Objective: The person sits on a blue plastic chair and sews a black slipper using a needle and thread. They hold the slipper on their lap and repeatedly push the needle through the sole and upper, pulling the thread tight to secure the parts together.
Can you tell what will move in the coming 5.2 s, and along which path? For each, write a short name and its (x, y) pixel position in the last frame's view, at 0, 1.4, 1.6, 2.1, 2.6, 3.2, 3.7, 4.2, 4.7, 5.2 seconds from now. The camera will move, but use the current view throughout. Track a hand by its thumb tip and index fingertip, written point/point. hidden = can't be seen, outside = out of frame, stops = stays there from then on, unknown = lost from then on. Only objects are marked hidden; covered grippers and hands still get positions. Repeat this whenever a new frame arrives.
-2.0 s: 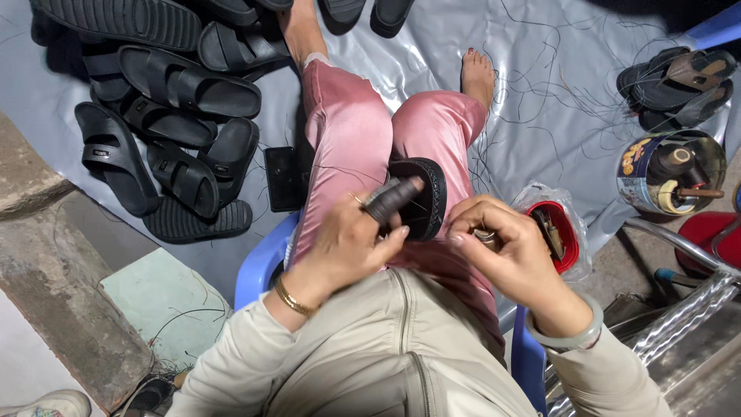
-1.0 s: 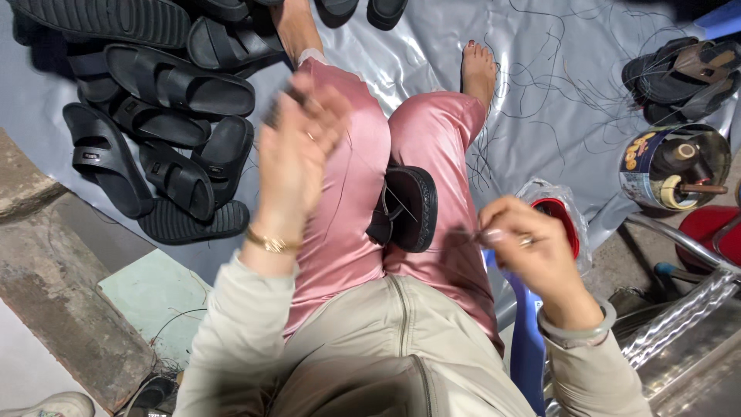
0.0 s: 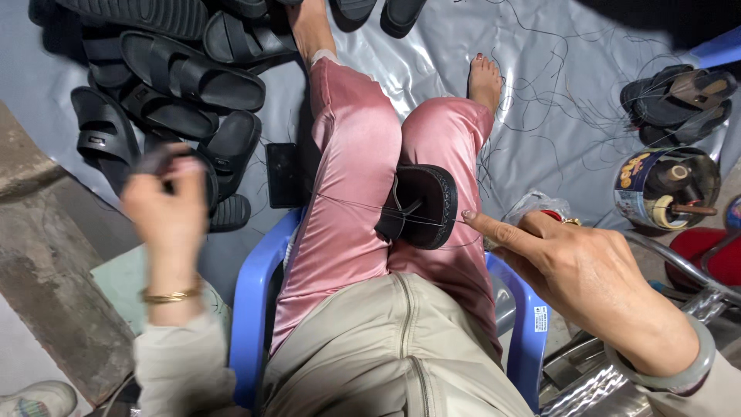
black thong slipper with stitched edge: (420, 206) (429, 223) (423, 219) (428, 216) (432, 210) (420, 211) stops
wooden-handled sewing awl: hidden (468, 254) (463, 250) (449, 244) (567, 304) (498, 281) (690, 186) (506, 249) (477, 242) (452, 235)
black sewing thread: (359, 205) (334, 215) (399, 219) (429, 253) (339, 225) (431, 259) (458, 245) (395, 188) (472, 237) (356, 221)
left hand: (189, 169)/(185, 152) (417, 253)/(417, 245) (419, 309)/(422, 299) (428, 261)/(416, 270) (441, 246)/(432, 236) (418, 258)/(393, 267) (377, 260)/(360, 263) (310, 77)/(330, 70) (452, 270)/(431, 240) (255, 186)/(251, 169)
right hand: (503, 257)/(476, 216) (474, 277)/(488, 270) (471, 268)/(483, 265) (476, 267)/(459, 234) (576, 325)/(548, 279) (457, 275)/(452, 271) (655, 209)/(669, 184) (529, 238)/(513, 265) (538, 242)/(535, 253) (492, 262)/(461, 229)

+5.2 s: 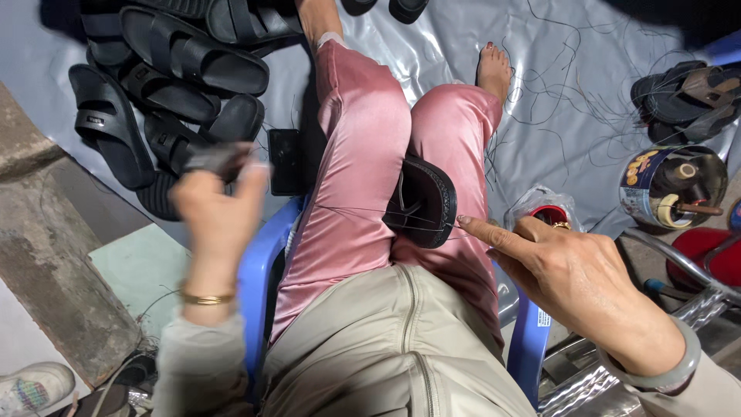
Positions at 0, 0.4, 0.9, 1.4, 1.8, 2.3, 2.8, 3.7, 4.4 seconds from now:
black thong slipper with stitched edge: (421, 203) (436, 204) (436, 212) (438, 220) (435, 214) stops
wooden-handled sewing awl: (461, 226) (465, 236) (470, 248) (475, 259) (487, 284) (504, 318) (507, 283) hidden (505, 302)
black sewing thread: (361, 210) (334, 213) (334, 213) (413, 221) (343, 230) (473, 248) (441, 247) (472, 249) (390, 198)
left hand: (258, 171)/(254, 153) (448, 247)/(453, 176) (451, 265)/(455, 205) (422, 295)/(428, 286) (435, 272)/(439, 256) (425, 233)/(436, 225) (438, 274)/(437, 263) (377, 269)/(358, 272) (302, 91)/(318, 109)
right hand: (500, 255)/(470, 220) (525, 257)/(477, 216) (475, 273)/(486, 260) (471, 277)/(488, 263) (495, 291)/(471, 243) (539, 340)/(521, 314) (472, 283)/(465, 280) (680, 216)/(693, 197) (536, 257)/(532, 289)

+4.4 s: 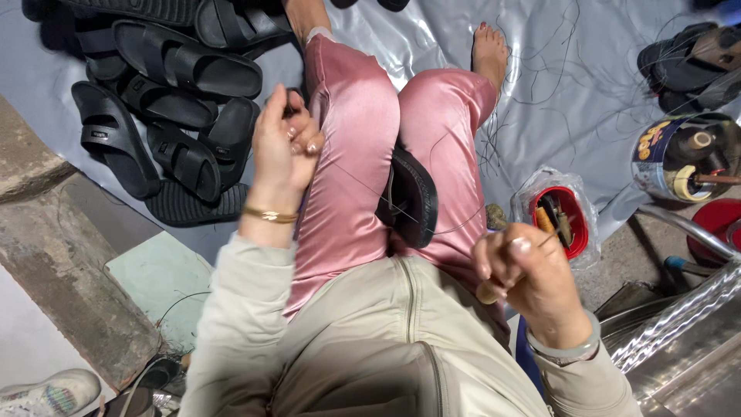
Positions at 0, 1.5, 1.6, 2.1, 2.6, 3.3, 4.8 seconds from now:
black thong slipper with stitched edge: (409, 197) (407, 150) (410, 163) (417, 168) (419, 161) (414, 159) (411, 171)
wooden-handled sewing awl: (491, 287) (448, 216) (456, 201) (457, 218) (460, 213) hidden (425, 240)
black sewing thread: (370, 189) (353, 216) (337, 201) (312, 205) (312, 205) (312, 205) (417, 246)
left hand: (280, 89)/(297, 106) (282, 233)/(297, 220) (198, 222)/(204, 213) (415, 238)/(407, 166) (439, 231)/(446, 162) (443, 236)/(449, 178) (418, 256)/(410, 244)
right hand: (519, 240)/(519, 272) (429, 216)/(436, 170) (437, 207)/(434, 164) (492, 253)/(468, 211) (502, 249)/(469, 208) (464, 238)/(453, 196) (457, 253)/(438, 224)

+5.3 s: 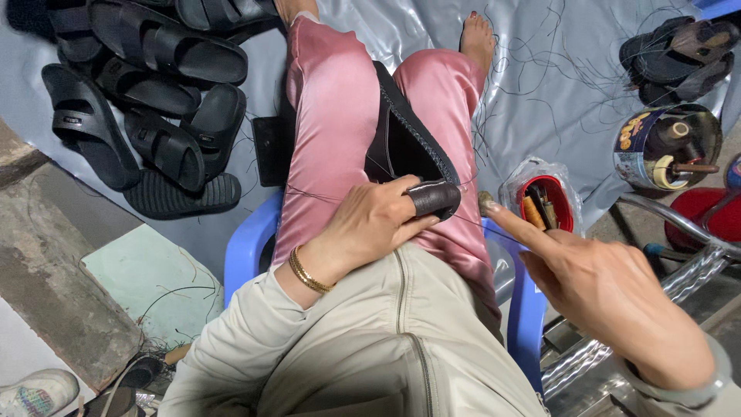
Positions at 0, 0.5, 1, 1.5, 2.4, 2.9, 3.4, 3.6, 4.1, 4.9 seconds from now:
wooden-handled sewing awl: (498, 233) (514, 289) (482, 248) (480, 243) (476, 280) (659, 196) (498, 261) (518, 251) (465, 206) hidden
black sewing thread: (318, 195) (403, 185) (431, 213) (429, 214) (415, 200) (411, 221) (366, 166) (376, 170) (343, 183) (320, 172)
left hand: (438, 221)/(417, 205) (371, 163)/(385, 137) (402, 229)/(370, 239) (399, 226)/(372, 234) (447, 274)/(414, 278) (351, 239)/(349, 249) (259, 61)/(279, 75) (299, 82)/(320, 77) (165, 134)/(162, 125) (443, 217)/(447, 158)
right hand: (528, 264)/(499, 208) (522, 277)/(504, 279) (487, 213)/(482, 223) (502, 214)/(483, 218) (471, 242)/(440, 229) (623, 181)/(623, 163) (523, 202)/(520, 233) (547, 209)/(534, 239) (508, 238)/(482, 200) (504, 224)/(455, 185)

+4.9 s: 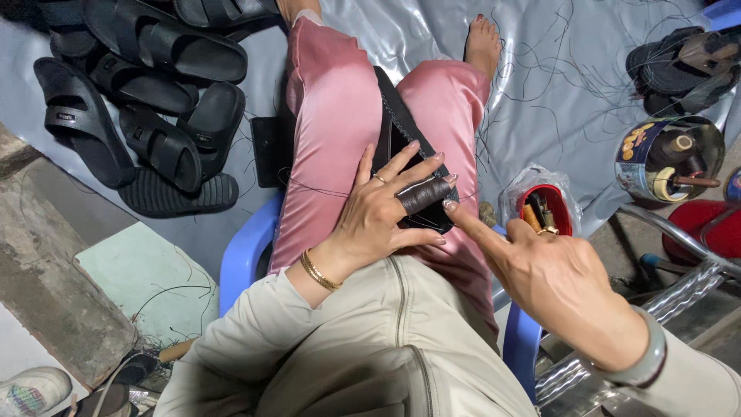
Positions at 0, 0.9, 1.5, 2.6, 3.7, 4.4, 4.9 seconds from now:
black thong slipper with stitched edge: (413, 151) (405, 169) (405, 169) (410, 164) stops
wooden-handled sewing awl: hidden (435, 240) (438, 243) (575, 304) (661, 244) (492, 296) (494, 207)
black sewing thread: (318, 190) (385, 201) (368, 226) (315, 230) (425, 234) (361, 179) (328, 197)
left hand: (442, 239)/(449, 182) (406, 278)/(412, 263) (334, 299)/(331, 297) (442, 252)/(427, 233) (393, 252)/(392, 229) (241, 49)/(270, 61) (199, 158)/(192, 143)
right hand: (505, 249)/(456, 209) (459, 263)/(450, 229) (463, 260)/(450, 235) (592, 329)/(562, 277) (631, 230)/(646, 198) (513, 242)/(513, 272) (465, 204)/(473, 173)

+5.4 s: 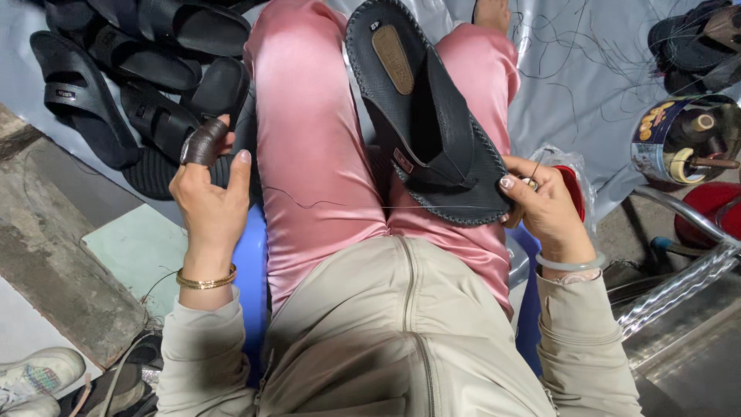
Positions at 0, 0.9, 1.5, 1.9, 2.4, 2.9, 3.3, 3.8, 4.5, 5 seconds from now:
black thong slipper with stitched edge: (426, 116) (427, 128) (426, 136) (426, 136) (421, 131) stops
wooden-handled sewing awl: (527, 185) (494, 190) (518, 344) (557, 238) (470, 219) (469, 220) (468, 220) (485, 226) (460, 213) hidden
black sewing thread: (342, 205) (337, 202) (460, 261) (357, 200) (311, 222) (311, 222) (311, 222) (312, 216) (406, 173) (458, 265)
left hand: (243, 151)/(227, 123) (443, 241)/(417, 236) (433, 250)/(432, 256) (220, 179)/(213, 176) (448, 242)/(458, 170) (453, 231)/(464, 164) (452, 234)/(459, 172) (426, 252)/(432, 245) (364, 175)/(385, 146) (439, 283)/(431, 278)
right hand: (498, 183)/(492, 164) (463, 181)/(464, 158) (473, 359)/(472, 358) (544, 248)/(536, 212) (509, 251)/(477, 213) (510, 242)/(487, 217) (475, 232)/(477, 224) (480, 237)/(476, 210) (484, 235)/(469, 209) (472, 244)/(463, 209)

